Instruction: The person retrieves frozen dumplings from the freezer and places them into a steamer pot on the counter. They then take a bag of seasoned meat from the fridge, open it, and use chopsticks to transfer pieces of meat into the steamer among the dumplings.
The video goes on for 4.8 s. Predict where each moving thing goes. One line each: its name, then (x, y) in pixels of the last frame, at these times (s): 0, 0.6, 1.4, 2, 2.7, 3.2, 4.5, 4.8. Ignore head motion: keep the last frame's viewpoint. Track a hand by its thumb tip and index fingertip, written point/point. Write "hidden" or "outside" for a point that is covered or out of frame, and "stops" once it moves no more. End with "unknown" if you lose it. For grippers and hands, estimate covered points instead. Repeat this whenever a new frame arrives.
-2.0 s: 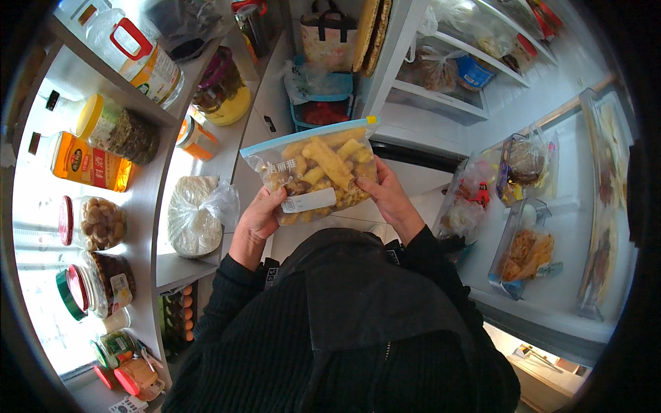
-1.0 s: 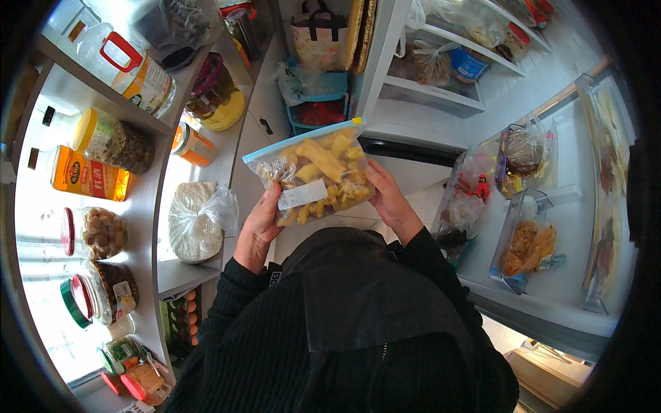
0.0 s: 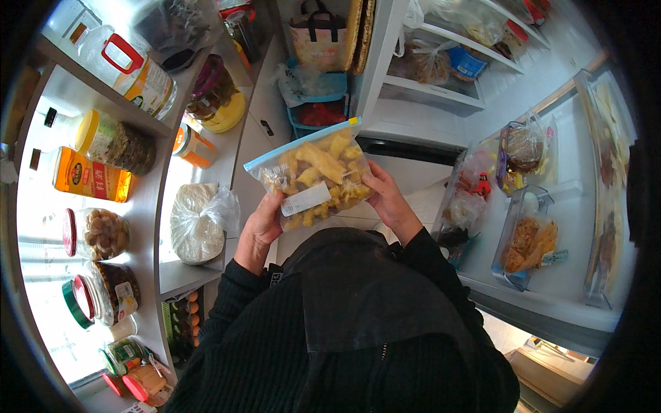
blue-zip bag of yellow food: (314, 176) (319, 179) (273, 218) (289, 205) (320, 257) (319, 337) outside (181, 404)
clear plastic bag of seasoned meat: (428, 63) (428, 63) (416, 63) (434, 69) (424, 298) (456, 334) outside (167, 400)
refrigerator door: (553, 206) (553, 206) (553, 206) (553, 206) (553, 206) (537, 175) hidden hidden
left hand: (276, 189)/(297, 177) (286, 203)/(296, 179) (256, 237)/(258, 226) (269, 219)/(273, 209) (309, 268)/(308, 253) (314, 348)/(313, 334) outside (183, 411)/(181, 405)
right hand: (365, 174)/(356, 161) (364, 183)/(353, 164) (425, 58)/(431, 50) (434, 68)/(438, 62) (410, 298)/(416, 278) (457, 313)/(486, 285) (200, 406)/(188, 399) (169, 380)/(161, 372)

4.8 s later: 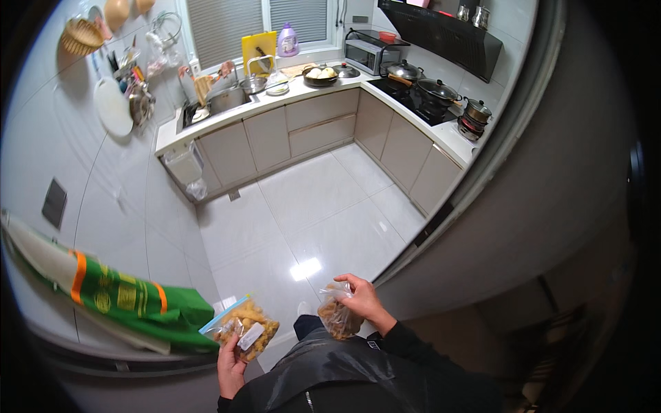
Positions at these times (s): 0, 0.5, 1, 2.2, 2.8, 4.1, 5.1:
blue-zip bag of yellow food: (244, 328) (201, 213) (224, 123) (234, 101) (237, 105) (222, 88) (222, 88)
clear plastic bag of seasoned meat: (339, 312) (272, 141) (265, 88) (237, 65) (237, 65) (220, 62) (220, 62)
small white bowl: hidden hidden hidden (244, 116) (244, 116) (244, 116) (230, 108)
left hand: (235, 338)/(233, 328) (193, 234)/(198, 234) (221, 138)/(224, 140) (235, 119)/(238, 122) (242, 123)/(247, 128) (207, 111)/(209, 116) (183, 117)/(179, 123)
right hand: (338, 296)/(336, 279) (291, 193)/(293, 180) (298, 132)/(302, 126) (256, 97)/(254, 93) (257, 99)/(255, 90) (250, 115)/(252, 117) (228, 101)/(234, 103)

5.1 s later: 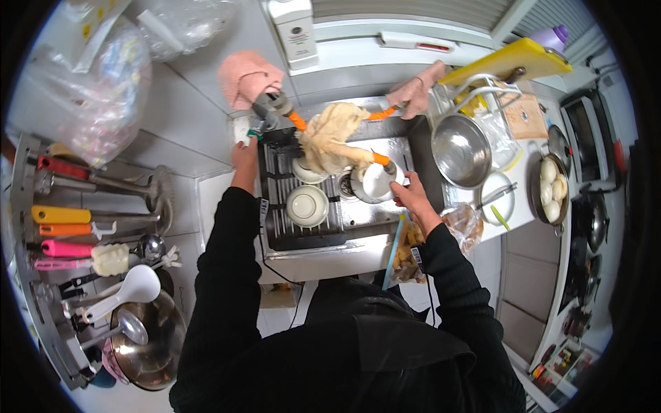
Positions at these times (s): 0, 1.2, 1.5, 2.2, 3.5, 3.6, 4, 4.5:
small white bowl: (383, 180) (375, 166) (371, 178) (378, 175) (370, 180) (371, 184) (378, 187) (374, 177)
left hand: (254, 136)/(245, 142) (270, 182)/(271, 180) (272, 184)/(274, 182) (274, 186)/(274, 183) (266, 193)/(268, 190) stops
right hand: (390, 183)/(400, 177) (373, 178)/(403, 148) (369, 191)/(397, 156) (377, 188)/(403, 153) (385, 186)/(383, 176) (385, 190)/(381, 181) (389, 189)/(386, 185) (388, 182)/(385, 164)

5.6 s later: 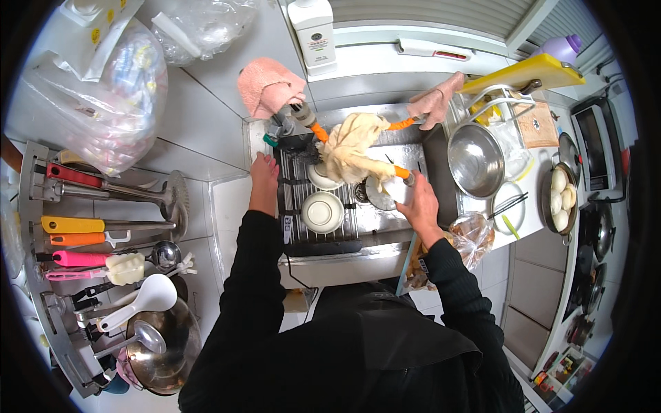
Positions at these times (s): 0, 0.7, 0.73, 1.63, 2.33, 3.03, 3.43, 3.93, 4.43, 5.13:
small white bowl: (398, 188) (416, 191) (416, 191) (431, 189) (417, 196) (391, 182) (376, 214) (394, 191) (379, 214) (516, 332)
left hand: (259, 151)/(264, 153) (245, 134)/(256, 137) (246, 134)/(255, 138) (295, 237)/(298, 238) (304, 244)/(300, 239) (293, 254)/(293, 250) (296, 251)/(296, 247) (338, 260)/(337, 257) (393, 268)/(388, 270) (373, 249)/(369, 243)
right hand: (400, 204)/(415, 173) (416, 209)/(427, 179) (417, 209)/(428, 178) (433, 202)/(445, 173) (423, 210)/(428, 182) (404, 189)/(403, 178) (389, 209)/(385, 196) (401, 191)/(399, 180) (397, 208)/(394, 193) (507, 337)/(507, 331)

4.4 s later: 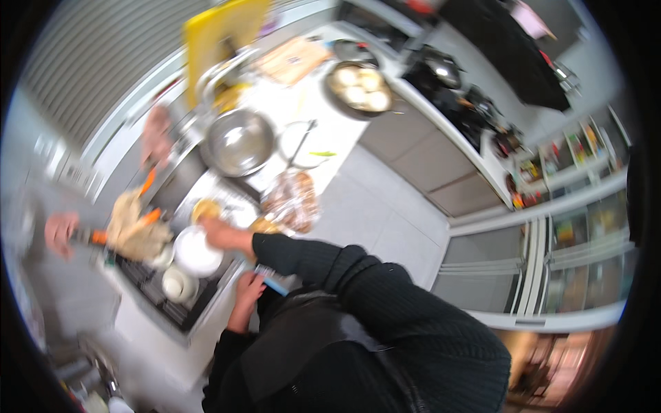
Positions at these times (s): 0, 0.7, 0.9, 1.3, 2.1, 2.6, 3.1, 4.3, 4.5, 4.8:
clear plastic bag of seasoned meat: (291, 201) (291, 201) (291, 201) (291, 201) (295, 196) (290, 200) (298, 201) (305, 182) (303, 185) (306, 188)
small white bowl: (198, 251) (436, 210) (446, 207) (390, 172) (338, 124) stops
left hand: (261, 275)/(261, 279) (237, 275)/(234, 273) (232, 270)/(217, 273) (257, 233)/(241, 230) (295, 215)/(282, 212) (297, 211)/(295, 217) (304, 214)/(301, 216) (299, 214)/(299, 217) (297, 218)/(290, 224) (307, 236)/(301, 238)
right hand: (210, 234)/(200, 226) (429, 222)/(426, 217) (442, 217)/(438, 212) (391, 182)/(387, 178) (343, 133)/(343, 138) (318, 165)/(319, 164) (293, 205)/(293, 207) (296, 147)/(293, 158) (296, 153)/(294, 162) (301, 151)/(297, 158)

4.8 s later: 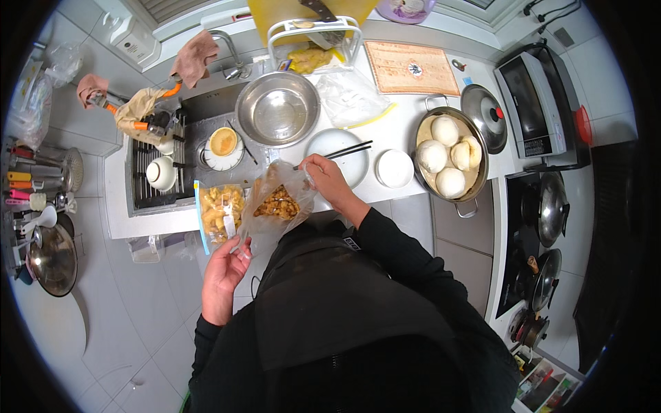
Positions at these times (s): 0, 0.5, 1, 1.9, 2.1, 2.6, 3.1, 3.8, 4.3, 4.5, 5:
clear plastic bag of seasoned meat: (277, 202) (278, 197) (284, 193) (277, 199) (272, 199) (265, 203) (263, 204) (267, 197) (283, 202) (283, 199) (278, 180)
pair of black chopsticks: (345, 152) (326, 160) (205, 218) (330, 193) (299, 193) (282, 188) (269, 181) (302, 169) (402, 169) (456, 200) (477, 200)
piece of seasoned meat: hidden hidden hidden hidden hidden hidden hidden (264, 187) (368, 148) (438, 172) (468, 171)
left hand: (237, 239)/(238, 234) (235, 219)/(246, 208) (225, 197)/(250, 192) (213, 210)/(243, 200) (213, 210)/(240, 199) (212, 212)/(237, 202) (211, 210)/(234, 201) (210, 201)/(228, 195) (230, 182)/(236, 178) (239, 169)/(242, 167) (241, 185)/(240, 180)
right hand: (310, 166)/(302, 168) (357, 153)/(354, 148) (262, 223)/(264, 215) (349, 176)/(336, 185) (305, 186)/(300, 190) (276, 189)/(273, 187) (264, 184)/(262, 184) (329, 146)/(321, 154) (438, 179)/(429, 178) (474, 221)/(471, 218) (489, 220)/(486, 215)

